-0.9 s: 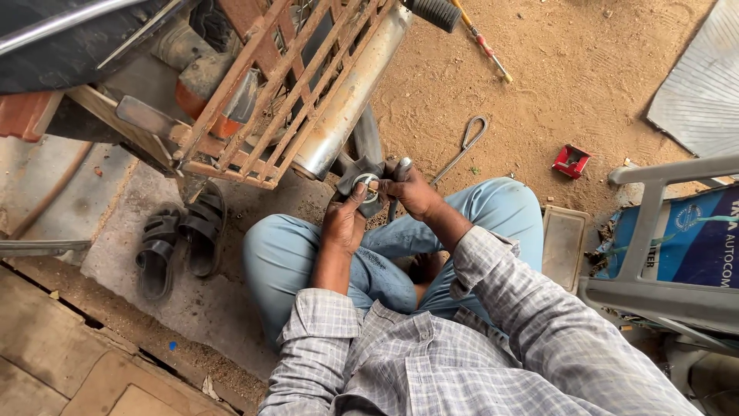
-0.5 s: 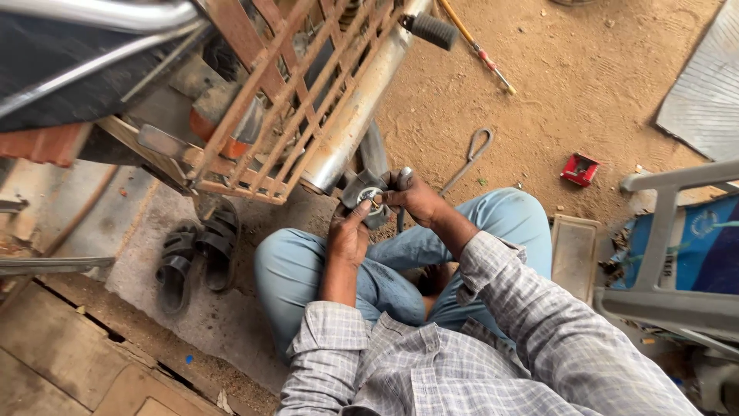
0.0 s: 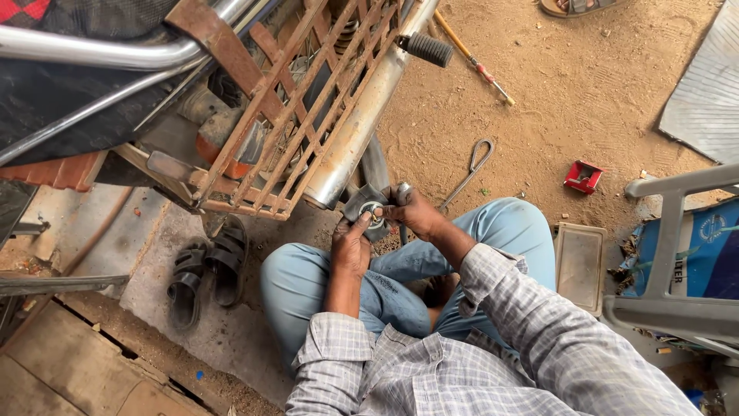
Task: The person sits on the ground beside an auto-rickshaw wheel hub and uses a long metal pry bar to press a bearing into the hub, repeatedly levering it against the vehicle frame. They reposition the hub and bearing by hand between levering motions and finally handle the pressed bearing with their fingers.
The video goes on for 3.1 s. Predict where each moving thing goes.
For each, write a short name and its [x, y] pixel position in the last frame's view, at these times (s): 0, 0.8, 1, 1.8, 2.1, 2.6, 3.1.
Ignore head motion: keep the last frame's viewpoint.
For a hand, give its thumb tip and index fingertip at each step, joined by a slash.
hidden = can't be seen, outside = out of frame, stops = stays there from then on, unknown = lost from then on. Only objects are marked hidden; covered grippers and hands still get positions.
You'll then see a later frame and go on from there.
black rubber inner tube with metal valve washer: [369, 207] [374, 201] [372, 201] [373, 192] [371, 193] [359, 192] [362, 207]
metal bar tool with socket end: [403, 214] [406, 214] [403, 214] [406, 213] [407, 211] [442, 178] [538, 183]
left hand: [366, 213]/[367, 201] [377, 217]/[374, 207] [375, 215]/[372, 204] [382, 211]/[381, 199] [381, 211]/[379, 197] [361, 208]/[357, 193] [357, 231]/[358, 213]
right hand: [376, 211]/[377, 206] [379, 206]/[380, 207] [377, 206]/[378, 209] [387, 197]/[385, 196] [389, 195]/[387, 190] [433, 174]/[420, 167] [506, 188]/[502, 190]

